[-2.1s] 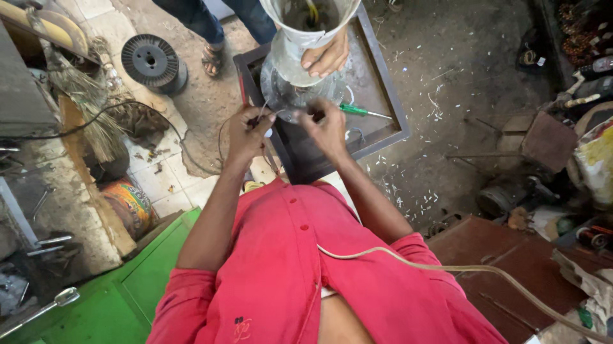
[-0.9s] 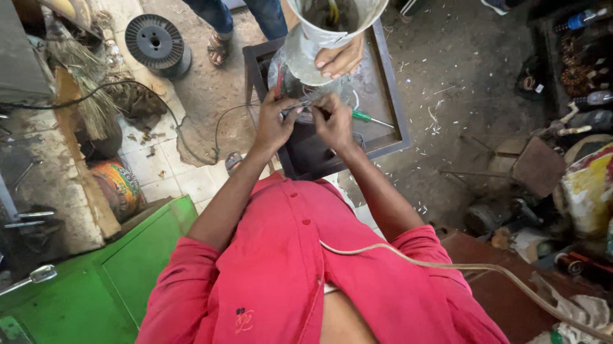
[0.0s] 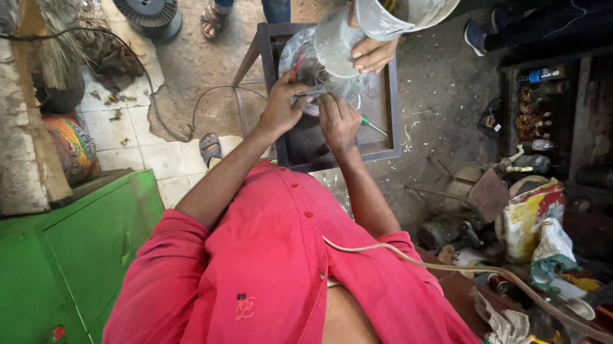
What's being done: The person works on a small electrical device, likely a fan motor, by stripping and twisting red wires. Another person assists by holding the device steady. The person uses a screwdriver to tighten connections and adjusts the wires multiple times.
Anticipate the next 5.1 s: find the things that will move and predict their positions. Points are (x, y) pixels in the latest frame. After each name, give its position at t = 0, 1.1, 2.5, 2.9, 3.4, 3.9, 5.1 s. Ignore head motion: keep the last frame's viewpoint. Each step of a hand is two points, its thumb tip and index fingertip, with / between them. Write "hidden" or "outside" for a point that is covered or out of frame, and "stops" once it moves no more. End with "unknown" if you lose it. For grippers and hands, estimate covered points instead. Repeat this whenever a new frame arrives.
red test lead wire: (295, 69) (298, 68) (293, 64) (287, 62) (306, 74) (307, 73) (310, 81)

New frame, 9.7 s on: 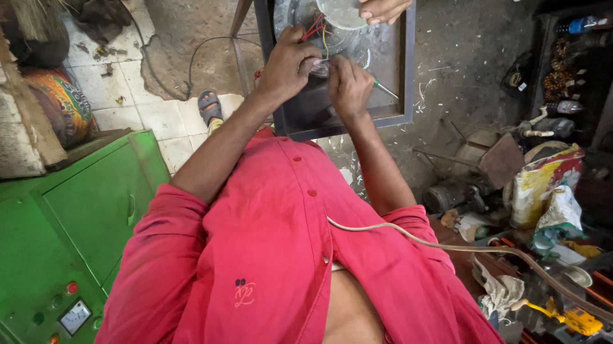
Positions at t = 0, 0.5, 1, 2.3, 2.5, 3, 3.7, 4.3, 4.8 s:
red test lead wire: (311, 29) (308, 27) (307, 25) (305, 26) (306, 26) (305, 26) (267, 10) (171, 52) (176, 26)
white cylindrical capacitor: hidden hidden hidden hidden hidden hidden hidden (303, 58) (358, 7)
left hand: (315, 62)/(318, 55) (312, 60)/(316, 53) (312, 60)/(314, 53) (313, 59)/(314, 52) (313, 59)/(314, 52) (313, 59)/(314, 52) (293, 47)/(292, 37) (199, 76)/(201, 76) (202, 55)/(206, 54)
right hand: (332, 64)/(334, 62) (337, 59)/(336, 62) (330, 61)/(331, 57) (329, 62)/(333, 62) (329, 62)/(330, 65) (329, 62)/(332, 58) (311, 83)/(311, 77) (311, 64)/(306, 49) (352, 12)/(359, 11)

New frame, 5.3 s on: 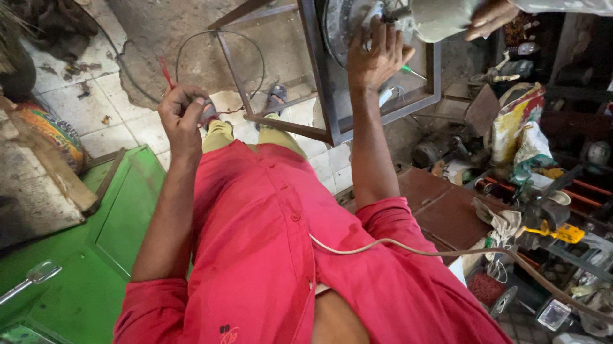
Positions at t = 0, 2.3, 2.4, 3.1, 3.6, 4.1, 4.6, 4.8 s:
red test lead wire: (167, 75) (171, 91) (174, 90) (307, 124) (332, 133) (346, 136) (344, 126) (344, 124)
left hand: (199, 100)/(203, 98) (202, 114)/(205, 110) (205, 117)/(210, 111) (320, 163)/(327, 158) (291, 121)/(290, 116) (309, 61)/(307, 42) (313, 60)/(313, 47) (300, 48)/(299, 44)

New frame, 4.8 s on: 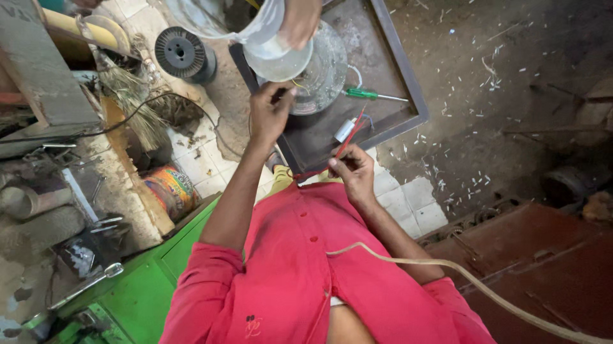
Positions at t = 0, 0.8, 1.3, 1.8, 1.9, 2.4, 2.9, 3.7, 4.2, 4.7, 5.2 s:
red test lead wire: (346, 141) (348, 142) (349, 139) (348, 139) (348, 138) (349, 138) (346, 138) (300, 148) (324, 161) (330, 130) (329, 117)
left hand: (293, 91)/(292, 89) (269, 75)/(265, 66) (268, 75)/(269, 73) (271, 76)/(269, 76) (269, 77)/(264, 80) (270, 75)/(269, 79) (232, 76)/(213, 62) (291, 162)/(294, 161) (300, 120)/(294, 132) (299, 74)/(295, 79) (311, 57)/(306, 64)
right hand: (332, 161)/(335, 157) (335, 159)/(338, 155) (335, 157)/(339, 155) (333, 156)/(337, 152) (333, 156)/(337, 152) (333, 155)/(337, 152) (332, 155)/(336, 152) (289, 176)/(290, 171) (374, 159)/(377, 146) (401, 109)/(396, 99) (393, 95)/(389, 86)

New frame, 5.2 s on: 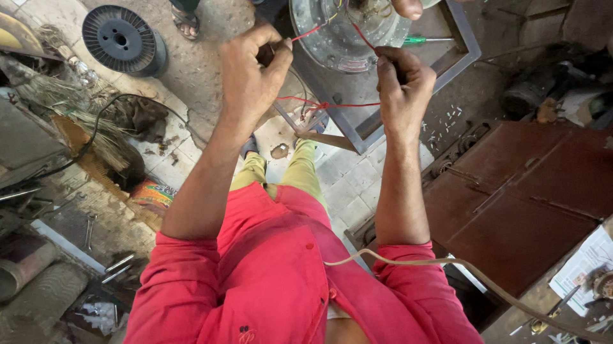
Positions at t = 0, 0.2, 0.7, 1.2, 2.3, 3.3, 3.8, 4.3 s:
red test lead wire: (323, 105) (323, 103) (321, 101) (321, 98) (323, 99) (313, 126) (322, 181) (346, 184)
left hand: (285, 44)/(281, 52) (286, 42)/(281, 51) (286, 36)/(281, 46) (287, 35)/(282, 48) (291, 33)/(285, 47) (270, 90)/(269, 95) (267, 148)/(266, 153) (282, 170)/(280, 175)
right hand: (386, 60)/(378, 50) (385, 58)/(377, 48) (383, 56)/(374, 45) (385, 51)/(379, 42) (388, 51)/(383, 42) (387, 112)/(379, 108) (375, 174)/(369, 167) (407, 162)/(402, 164)

